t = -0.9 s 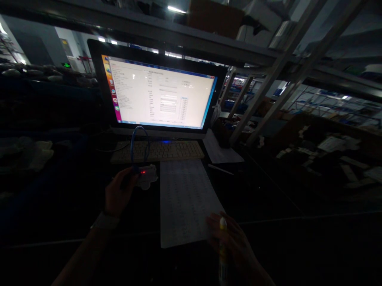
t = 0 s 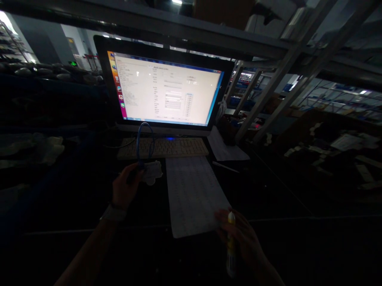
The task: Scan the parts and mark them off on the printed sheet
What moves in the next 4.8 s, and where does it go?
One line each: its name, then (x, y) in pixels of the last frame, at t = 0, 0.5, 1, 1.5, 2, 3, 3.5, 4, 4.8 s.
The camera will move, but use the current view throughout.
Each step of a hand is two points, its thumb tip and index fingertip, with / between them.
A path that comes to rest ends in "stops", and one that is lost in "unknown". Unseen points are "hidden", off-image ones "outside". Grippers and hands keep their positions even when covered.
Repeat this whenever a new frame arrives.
printed paper sheet: (195, 194) (195, 194) (195, 195) (195, 195) (196, 195) (201, 199) (201, 202) (199, 205) (199, 205)
yellow and white pen: (231, 243) (229, 246) (224, 250) (208, 261) (202, 247) (213, 258) (228, 255) (227, 174) (207, 166)
right hand: (220, 229)/(218, 226) (219, 231)/(217, 230) (214, 233)/(212, 234) (198, 251)/(196, 253) (195, 237)/(192, 237) (210, 245)/(201, 244) (212, 255)/(212, 243) (220, 166)/(212, 170) (194, 162)/(189, 168)

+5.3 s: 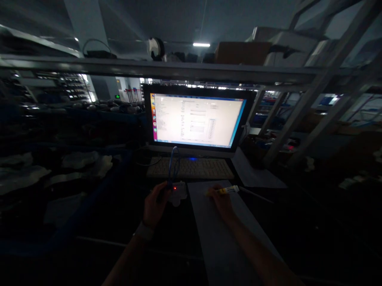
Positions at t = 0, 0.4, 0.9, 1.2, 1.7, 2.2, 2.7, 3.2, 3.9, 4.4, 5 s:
yellow and white pen: (223, 191) (224, 191) (223, 191) (220, 191) (214, 192) (214, 191) (221, 189) (220, 191) (226, 189) (230, 194) (227, 194)
blue cable: (173, 149) (174, 150) (173, 148) (173, 149) (174, 148) (174, 148) (162, 146) stops
left hand: (169, 190)/(168, 185) (168, 191)/(168, 185) (168, 189)/(167, 184) (169, 190)/(168, 184) (169, 190)/(168, 184) (169, 189)/(168, 184) (166, 188)/(162, 183) stops
right hand: (210, 188)/(213, 195) (209, 188)/(211, 195) (210, 188)/(212, 193) (206, 190)/(211, 195) (202, 194)/(207, 198) (202, 195)/(207, 198) (209, 185)/(212, 192) (219, 181)/(216, 181) (230, 179)/(225, 182) (239, 177)/(232, 194) (227, 181)/(227, 195)

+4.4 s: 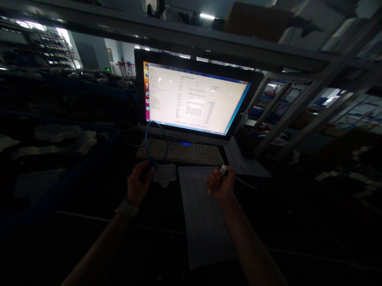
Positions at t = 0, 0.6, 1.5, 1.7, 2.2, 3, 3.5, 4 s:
yellow and white pen: (218, 179) (216, 179) (204, 178) stops
right hand: (230, 163)/(220, 179) (217, 167)/(215, 180) (189, 180)/(195, 184) stops

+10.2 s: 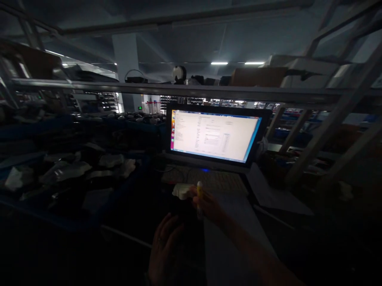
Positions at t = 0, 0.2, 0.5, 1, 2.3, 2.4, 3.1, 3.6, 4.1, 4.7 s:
yellow and white pen: (199, 199) (209, 204) (225, 213) (274, 202) (271, 206) stops
white plastic module: (183, 191) (184, 198) (185, 208) (187, 205) (187, 201) stops
left hand: (176, 239)/(184, 226) (166, 228)/(172, 218) (180, 222)/(183, 210) (182, 215)/(186, 206) (184, 211)/(187, 202) stops

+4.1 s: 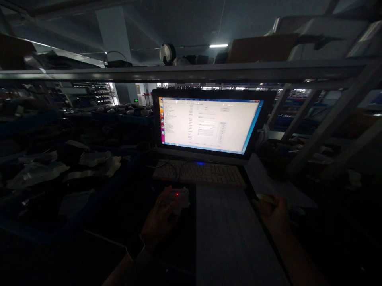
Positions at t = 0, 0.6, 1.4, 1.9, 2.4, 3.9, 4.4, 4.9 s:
yellow and white pen: (269, 199) (268, 199) (269, 199) (269, 199) (269, 199) (272, 201) (270, 199) (299, 206)
blue cable: (171, 164) (171, 164) (171, 164) (171, 164) (171, 164) (169, 162) (178, 151) (179, 152)
left hand: (174, 211)/(179, 200) (174, 211)/(179, 200) (174, 211)/(179, 200) (174, 211)/(178, 201) (176, 211)/(179, 200) (162, 174)/(157, 171) (171, 193)/(172, 188) (171, 194)/(171, 189)
right hand: (273, 189)/(269, 199) (273, 189)/(270, 199) (273, 190)/(268, 199) (271, 191)/(268, 200) (272, 191)/(269, 200) (274, 190)/(271, 202) (274, 191)/(269, 199) (289, 189)/(280, 187)

